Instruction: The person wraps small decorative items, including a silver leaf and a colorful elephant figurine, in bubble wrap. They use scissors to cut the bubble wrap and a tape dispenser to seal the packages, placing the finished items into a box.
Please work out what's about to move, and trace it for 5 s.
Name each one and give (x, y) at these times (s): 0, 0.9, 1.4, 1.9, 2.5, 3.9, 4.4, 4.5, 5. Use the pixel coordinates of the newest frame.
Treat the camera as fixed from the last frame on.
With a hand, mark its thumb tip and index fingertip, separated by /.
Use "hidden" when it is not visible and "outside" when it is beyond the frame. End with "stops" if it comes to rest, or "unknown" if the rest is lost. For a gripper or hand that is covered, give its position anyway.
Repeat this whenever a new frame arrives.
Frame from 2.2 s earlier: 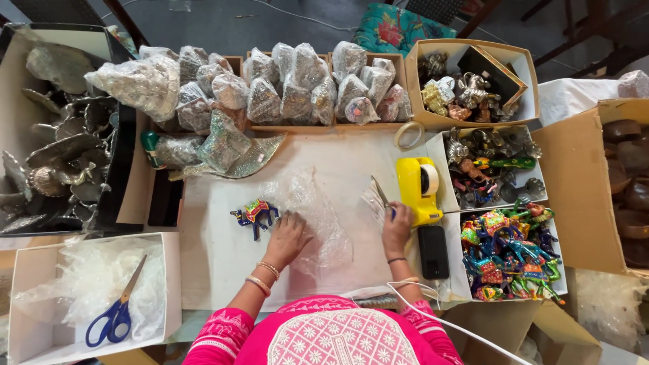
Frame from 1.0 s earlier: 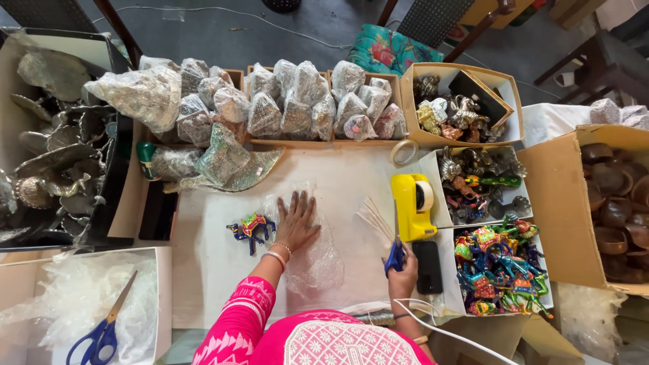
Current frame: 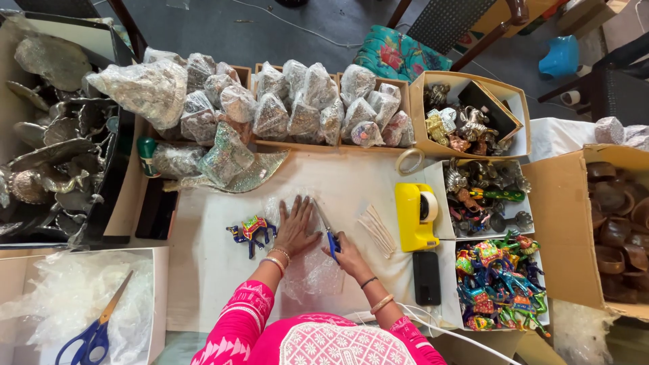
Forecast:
small blue-handled scissors with silver blades: (329, 231) (326, 226) (325, 219) (339, 214) (378, 234) (379, 239) stops
colorful dark blue camel figurine: (253, 230) (253, 230) (253, 230) (253, 230) (253, 230) (317, 247) stops
left hand: (320, 234)/(309, 202) (320, 235)/(311, 203) (321, 233)/(311, 204) (321, 234)/(311, 204) (315, 229)/(316, 213) (310, 256)/(320, 231) (285, 219)/(275, 199) (286, 220)/(281, 208) (289, 226)/(287, 217)
right hand: (321, 248)/(336, 241) (319, 238)/(330, 237) (320, 232)/(331, 231) (332, 226)/(341, 225) (377, 253)/(385, 242) (335, 269)/(332, 245) (332, 308)/(331, 282) (333, 313)/(328, 291) (326, 240)/(327, 236)

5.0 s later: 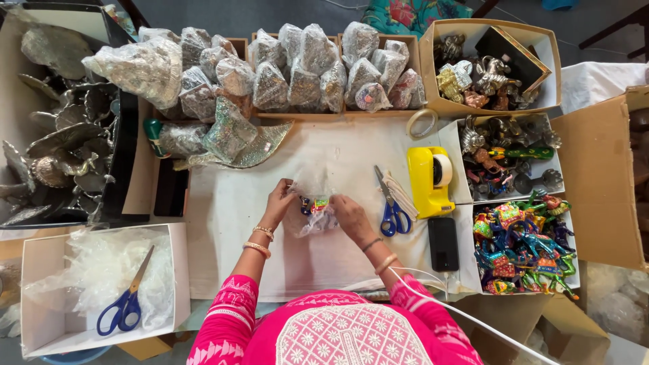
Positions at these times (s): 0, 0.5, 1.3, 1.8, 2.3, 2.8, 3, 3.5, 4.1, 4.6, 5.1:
left hand: (297, 195)/(295, 187) (320, 214)/(307, 181) (317, 210)/(303, 173) (320, 213)/(303, 174) stops
right hand: (333, 207)/(333, 203) (325, 199)/(324, 192) (342, 212)/(348, 199) (342, 203)/(341, 196) (341, 204)/(339, 201) (337, 210)/(338, 201) (337, 211)/(335, 202) (335, 212)/(334, 203) (340, 209)/(338, 197) (342, 209)/(342, 204) (338, 203)/(338, 194)

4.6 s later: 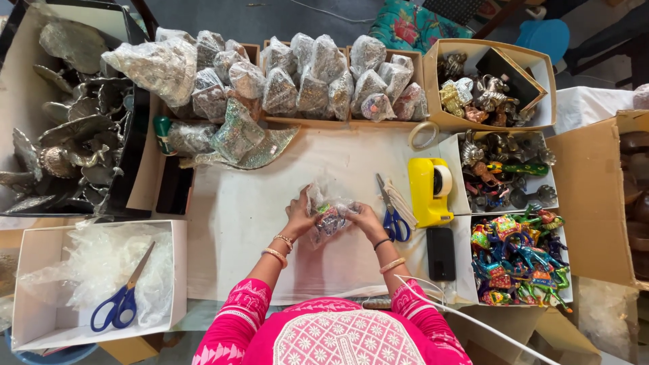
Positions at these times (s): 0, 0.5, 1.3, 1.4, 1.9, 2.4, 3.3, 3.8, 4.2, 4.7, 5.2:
colorful dark blue camel figurine: (329, 215) (328, 214) (327, 214) (327, 214) (328, 211) (327, 204) (325, 204) (320, 205) (325, 200) (332, 196) (334, 195)
clear bubble wrap sheet: (328, 213) (326, 212) (320, 211) (319, 212) (320, 205) (326, 199) (328, 201) (324, 205) (326, 205) (325, 202) (331, 201)
left hand: (322, 216)/(310, 185) (321, 215)/(310, 184) (318, 231)/(323, 204) (319, 234)/(323, 203) (319, 227)/(326, 201) (319, 221)/(319, 192) (308, 222)/(311, 192) (308, 223)/(309, 188) (310, 223)/(307, 185) (290, 199)/(278, 179) (320, 203)/(321, 183)
right hand: (344, 216)/(344, 211) (341, 209)/(341, 201) (349, 218)/(347, 212) (354, 222)/(347, 216) (343, 197)/(344, 195) (350, 202)/(351, 189) (371, 197)/(369, 199) (324, 218)/(323, 189) (328, 213)/(324, 188) (342, 204)/(347, 179) (372, 200)/(376, 196)

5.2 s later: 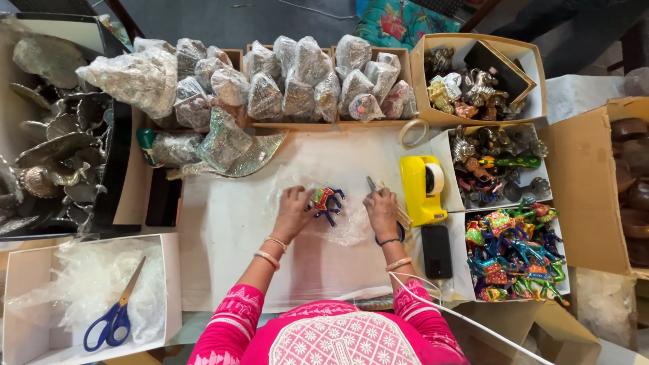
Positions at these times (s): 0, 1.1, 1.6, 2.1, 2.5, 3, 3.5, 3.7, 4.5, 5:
clear bubble wrap sheet: (322, 206) (313, 201) (311, 201) (309, 205) (315, 203) (317, 203) (322, 203) (323, 202) (326, 201) (328, 200)
left hand: (311, 208)/(311, 188) (316, 213)/(323, 198) (314, 218)/(328, 201) (312, 213)/(330, 201) (318, 215)/(320, 190) (318, 216)/(318, 195) (322, 219)/(317, 200) (316, 222)/(305, 193) (313, 227)/(297, 190) (291, 187)/(292, 178)
right hand: (364, 202)/(368, 197) (337, 196)/(336, 172) (333, 195)/(329, 181) (335, 198)/(329, 189) (340, 205)/(338, 200) (339, 211)/(342, 205) (344, 218)/(344, 211) (335, 215)/(338, 198) (317, 212)/(327, 214) (319, 220)/(318, 198)

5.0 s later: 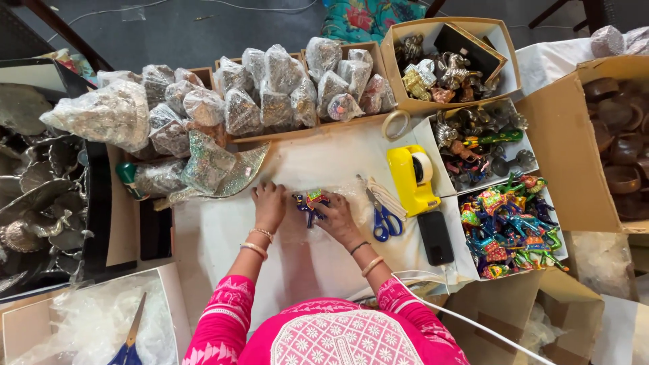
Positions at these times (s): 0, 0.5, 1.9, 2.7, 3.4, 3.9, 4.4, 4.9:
clear bubble wrap sheet: (322, 203) (333, 199) (319, 198) (314, 200) (309, 201) (312, 201) (314, 213) (316, 212)
left hand: (284, 196)/(283, 187) (310, 193)/(308, 188) (315, 230)/(324, 210) (318, 231)/(326, 214) (318, 233)/(324, 215) (311, 223)/(316, 216) (302, 204)/(305, 201) (310, 212)/(310, 206)
right hand: (317, 225)/(312, 204) (321, 217)/(316, 202) (323, 207)/(322, 202) (326, 188)/(332, 169) (323, 201)/(315, 193) (324, 218)/(317, 200) (325, 210)/(318, 202) (327, 208)/(322, 202)

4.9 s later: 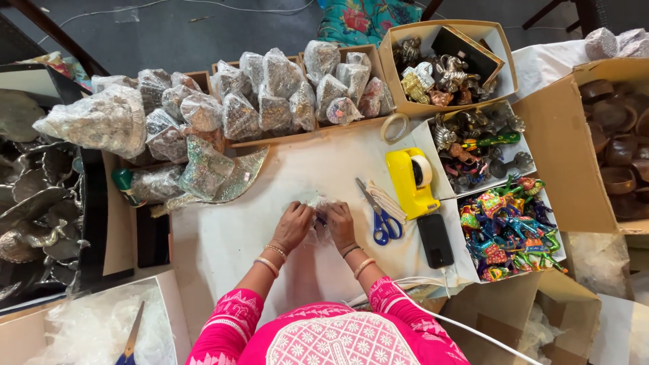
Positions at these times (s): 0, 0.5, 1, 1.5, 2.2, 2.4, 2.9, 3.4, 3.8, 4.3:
left hand: (312, 216)/(311, 211) (317, 214)/(319, 211) (319, 209)/(316, 204) (323, 208)/(320, 192) (311, 206)/(306, 188) (307, 198)/(309, 194) (320, 215)/(324, 207) (317, 221)/(322, 212) stops
right hand: (329, 212)/(323, 207) (329, 206)/(333, 197) (328, 210)/(326, 195) (334, 205)/(326, 196) (328, 198)/(333, 181) (327, 200)/(328, 185) (329, 201)/(324, 194) (324, 204)/(325, 195) (330, 204)/(328, 197) (332, 212)/(325, 205)

